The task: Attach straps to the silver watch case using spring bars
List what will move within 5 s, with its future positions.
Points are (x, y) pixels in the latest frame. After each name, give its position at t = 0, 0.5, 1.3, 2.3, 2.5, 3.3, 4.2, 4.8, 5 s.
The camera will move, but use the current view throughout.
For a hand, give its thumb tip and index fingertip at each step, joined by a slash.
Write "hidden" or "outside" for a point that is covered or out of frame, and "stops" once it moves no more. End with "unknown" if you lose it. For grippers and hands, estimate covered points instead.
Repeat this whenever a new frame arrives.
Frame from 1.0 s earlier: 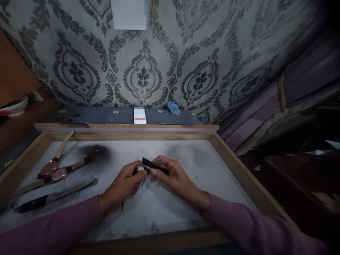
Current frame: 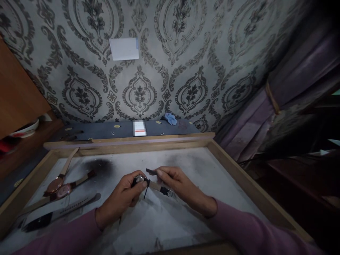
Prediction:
flat black tool: (152, 172) (152, 176) (152, 174) (150, 177) (150, 178) (149, 179) (150, 182) stops
black buckle strap with pale lining: (159, 188) (157, 187) (155, 186) (152, 184) (151, 184) hidden hidden hidden hidden
right hand: (156, 170)/(160, 185) (156, 175)/(157, 188) (156, 178)/(154, 186) (156, 183)/(152, 188) (155, 184)/(153, 189) (153, 185)/(155, 191) stops

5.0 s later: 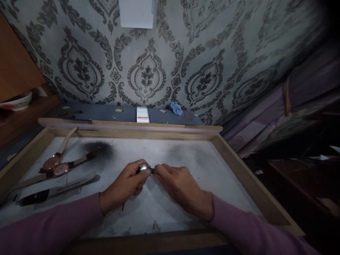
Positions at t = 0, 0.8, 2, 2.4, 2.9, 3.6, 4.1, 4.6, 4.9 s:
right hand: (157, 172)/(159, 179) (157, 172)/(158, 177) (156, 174)/(159, 179) (164, 171)/(157, 176) (163, 171)/(158, 177) (166, 170)/(155, 170) (164, 172)/(154, 172) (164, 173)/(164, 186) (163, 173)/(164, 185)

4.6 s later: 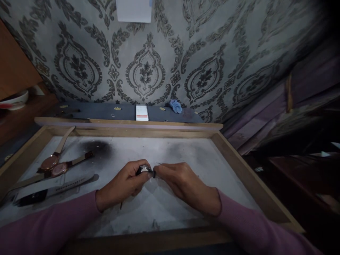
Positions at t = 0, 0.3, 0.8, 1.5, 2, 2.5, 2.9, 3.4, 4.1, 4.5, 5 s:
flat black tool: hidden hidden (157, 162) (153, 166) (152, 166) (152, 167) hidden hidden (161, 165) stops
right hand: (163, 172)/(164, 185) (162, 172)/(163, 184) (161, 166)/(159, 172) (159, 170)/(157, 178) (161, 169)/(157, 177) (162, 169)/(160, 180) (166, 171)/(158, 179) (163, 172)/(164, 182) (154, 167)/(160, 178) stops

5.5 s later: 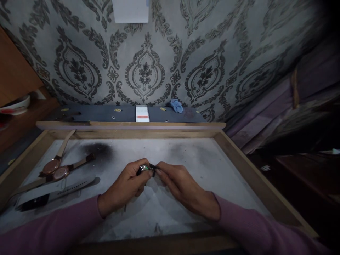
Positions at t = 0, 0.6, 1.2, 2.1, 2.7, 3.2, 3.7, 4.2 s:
flat black tool: (155, 166) (155, 167) (154, 169) (154, 170) (153, 173) (160, 164) (163, 169) (164, 169)
right hand: (158, 171)/(162, 182) (157, 172)/(162, 182) (159, 174)/(164, 186) (167, 173)/(158, 181) (164, 175)/(154, 170) (159, 169)/(160, 177) (153, 173)/(163, 182) (153, 174)/(165, 181)

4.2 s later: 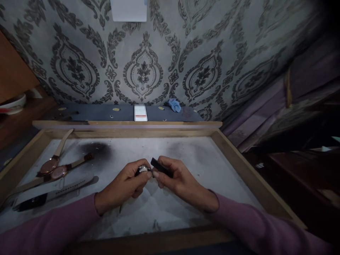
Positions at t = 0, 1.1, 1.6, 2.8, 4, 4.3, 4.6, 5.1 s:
silver watch case with black strap: (143, 169) (143, 166) (143, 170) (143, 169) (145, 169) (140, 162) (143, 165) (142, 165)
flat black tool: (161, 167) (155, 168) hidden (162, 168) (167, 165) (173, 157) (173, 158) (170, 158)
black buckle strap with pale lining: (151, 171) (161, 176) (159, 180) (154, 176) (155, 173) (161, 165) stops
left hand: (153, 172)/(151, 177) (153, 170)/(148, 176) (153, 174)/(150, 179) (153, 172)/(148, 179) (153, 172)/(147, 178) (148, 164)/(146, 171) (150, 164)/(148, 170) (147, 172)/(148, 166)
right hand: (151, 172)/(163, 179) (162, 171)/(157, 179) (164, 173)/(156, 181) (157, 173)/(155, 175) (156, 173)/(162, 179) (161, 166)/(167, 172) stops

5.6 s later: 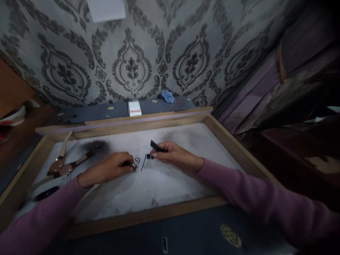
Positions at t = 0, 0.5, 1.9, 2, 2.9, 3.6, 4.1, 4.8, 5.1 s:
black buckle strap with pale lining: (150, 157) (151, 155) (152, 150) (152, 150) (150, 152) (149, 152) (150, 151) stops
left hand: (134, 168)/(134, 170) (139, 177)/(140, 182) (152, 152)/(149, 159) (152, 152)/(150, 159) (152, 151)/(152, 157) (151, 149)/(152, 157) (154, 153)/(151, 156) (152, 151)/(150, 156) (138, 153)/(136, 157)
right hand: (150, 155)/(151, 158) (153, 154)/(154, 157) (152, 148)/(156, 152) (152, 148)/(156, 152) (150, 149)/(154, 153) (148, 150)/(148, 152) (149, 148)/(149, 148) stops

